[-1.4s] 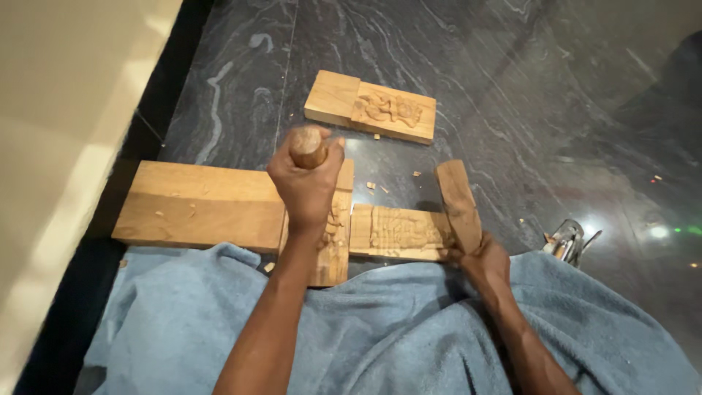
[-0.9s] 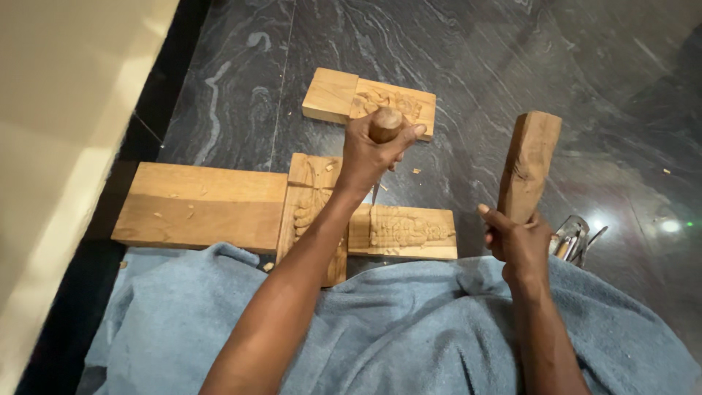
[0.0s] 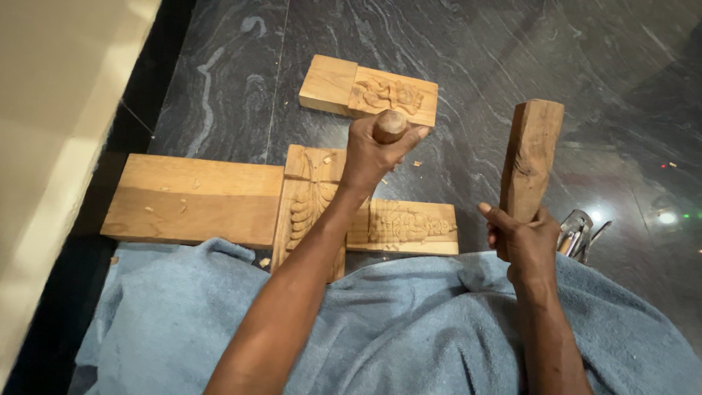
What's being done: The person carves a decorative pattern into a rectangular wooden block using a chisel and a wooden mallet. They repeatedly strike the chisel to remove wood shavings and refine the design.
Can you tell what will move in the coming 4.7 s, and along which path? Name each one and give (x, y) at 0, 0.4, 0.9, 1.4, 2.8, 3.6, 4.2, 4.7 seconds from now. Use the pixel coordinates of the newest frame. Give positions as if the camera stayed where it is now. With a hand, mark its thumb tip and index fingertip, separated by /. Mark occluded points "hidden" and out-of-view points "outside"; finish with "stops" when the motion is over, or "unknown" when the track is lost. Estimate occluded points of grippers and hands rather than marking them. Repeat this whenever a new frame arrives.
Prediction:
wooden-handled chisel: (385, 140) (393, 146) (396, 144) (396, 150) (391, 153) (391, 156) (389, 151) (399, 163)
wooden block mallet: (530, 170) (550, 156) (458, 109) (454, 122) (511, 131) (688, 210) (613, 157) (622, 126)
left hand: (425, 131)/(412, 141) (423, 140)/(415, 144) (419, 146)/(411, 143) (417, 152)/(414, 148) (416, 146)/(409, 149) (420, 150)/(412, 158) (418, 145)/(411, 150) (424, 159)/(417, 161)
right hand: (485, 207)/(504, 210) (501, 198)/(526, 198) (493, 154)/(510, 136) (491, 161)/(508, 137) (483, 188)/(527, 157) (616, 175)/(627, 191) (522, 213)/(586, 195) (511, 176)/(541, 167)

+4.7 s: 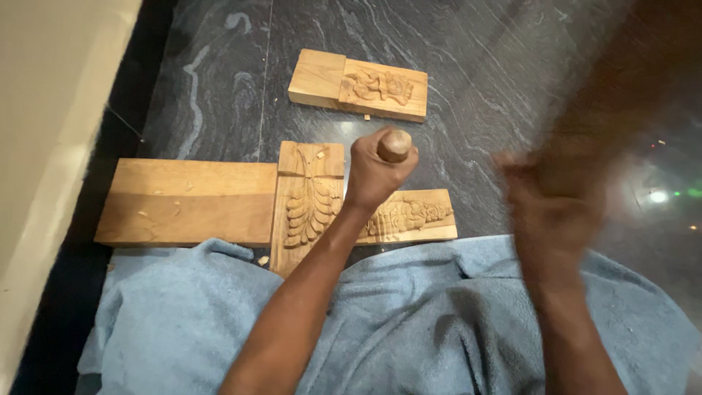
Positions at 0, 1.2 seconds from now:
wooden block mallet: (609, 104) (471, 121)
right hand: (503, 161)/(531, 150) (468, 186)/(498, 166)

